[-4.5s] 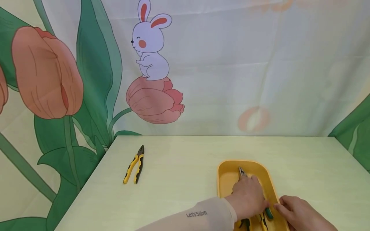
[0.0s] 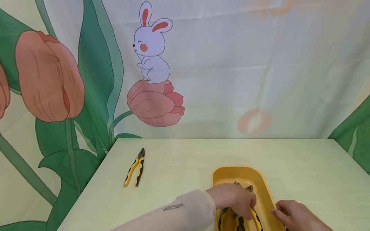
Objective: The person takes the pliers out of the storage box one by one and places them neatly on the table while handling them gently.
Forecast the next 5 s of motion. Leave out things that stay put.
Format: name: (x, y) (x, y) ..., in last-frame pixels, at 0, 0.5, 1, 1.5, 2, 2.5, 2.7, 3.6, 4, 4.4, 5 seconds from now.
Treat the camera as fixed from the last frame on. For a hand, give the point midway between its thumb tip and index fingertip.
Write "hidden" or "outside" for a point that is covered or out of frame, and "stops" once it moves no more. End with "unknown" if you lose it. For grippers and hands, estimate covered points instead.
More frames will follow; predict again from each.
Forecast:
green and yellow pliers: (236, 204) (235, 205) (236, 204) (236, 203) (240, 198) (238, 189) (236, 186) (220, 178) (210, 174) (201, 172) (189, 166)
left hand: (241, 203) (239, 202) (239, 201) (243, 196) (235, 183) (232, 188) (231, 186) (218, 168) (208, 164) (200, 162) (189, 156)

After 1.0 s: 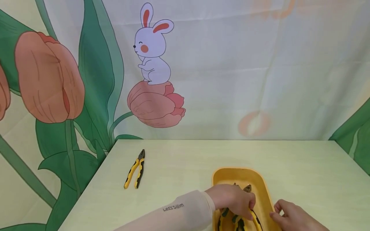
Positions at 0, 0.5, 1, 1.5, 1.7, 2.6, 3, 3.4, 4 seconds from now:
green and yellow pliers: (236, 205) (237, 205) (241, 200) (239, 191) (237, 188) (221, 179) (211, 176) (202, 173) (190, 168)
left hand: (240, 203) (244, 198) (236, 185) (233, 190) (232, 188) (219, 169) (209, 166) (201, 163) (190, 157)

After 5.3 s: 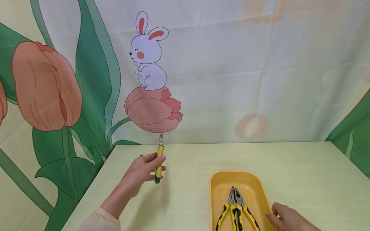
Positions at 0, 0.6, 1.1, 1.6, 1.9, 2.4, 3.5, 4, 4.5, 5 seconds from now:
green and yellow pliers: (159, 160) (153, 159) (149, 160) (149, 162) (151, 164) (153, 166) (157, 169) stops
left hand: (162, 150) (156, 150) (153, 151) (154, 154) (154, 155) (156, 158) (160, 167) stops

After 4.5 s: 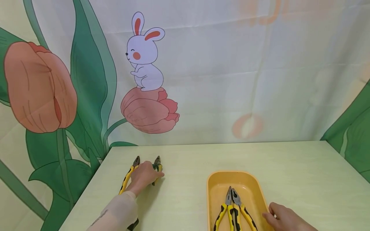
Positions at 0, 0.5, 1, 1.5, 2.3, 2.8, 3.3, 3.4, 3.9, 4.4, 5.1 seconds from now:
left hand: (158, 169) (158, 168) (157, 168) (156, 168) (157, 168) (157, 169) (157, 170) (157, 170) (156, 170) (157, 173) (168, 173)

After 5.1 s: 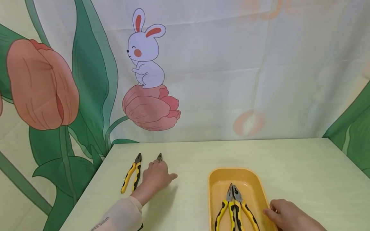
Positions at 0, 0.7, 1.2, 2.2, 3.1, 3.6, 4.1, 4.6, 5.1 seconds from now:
yellow and black cutting pliers: (227, 207) (227, 207) (227, 207) (228, 204) (228, 204) (228, 202) (228, 198) (229, 194) hidden
left hand: (169, 170) (197, 181) (213, 195) (223, 215) (224, 217) (224, 208) (226, 202) (225, 198) (224, 191)

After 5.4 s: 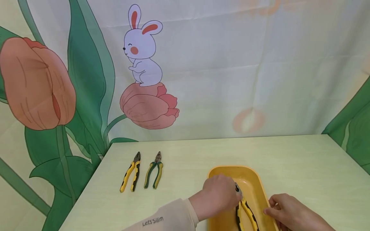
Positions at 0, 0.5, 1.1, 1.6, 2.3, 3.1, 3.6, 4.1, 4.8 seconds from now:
yellow and black cutting pliers: hidden hidden (227, 184) (217, 177) (195, 165) (170, 157) (162, 157) (162, 160) (169, 161)
left hand: (223, 187) (223, 187) (218, 183) (211, 175) (191, 163) (170, 157) (162, 155) (163, 157) (171, 158)

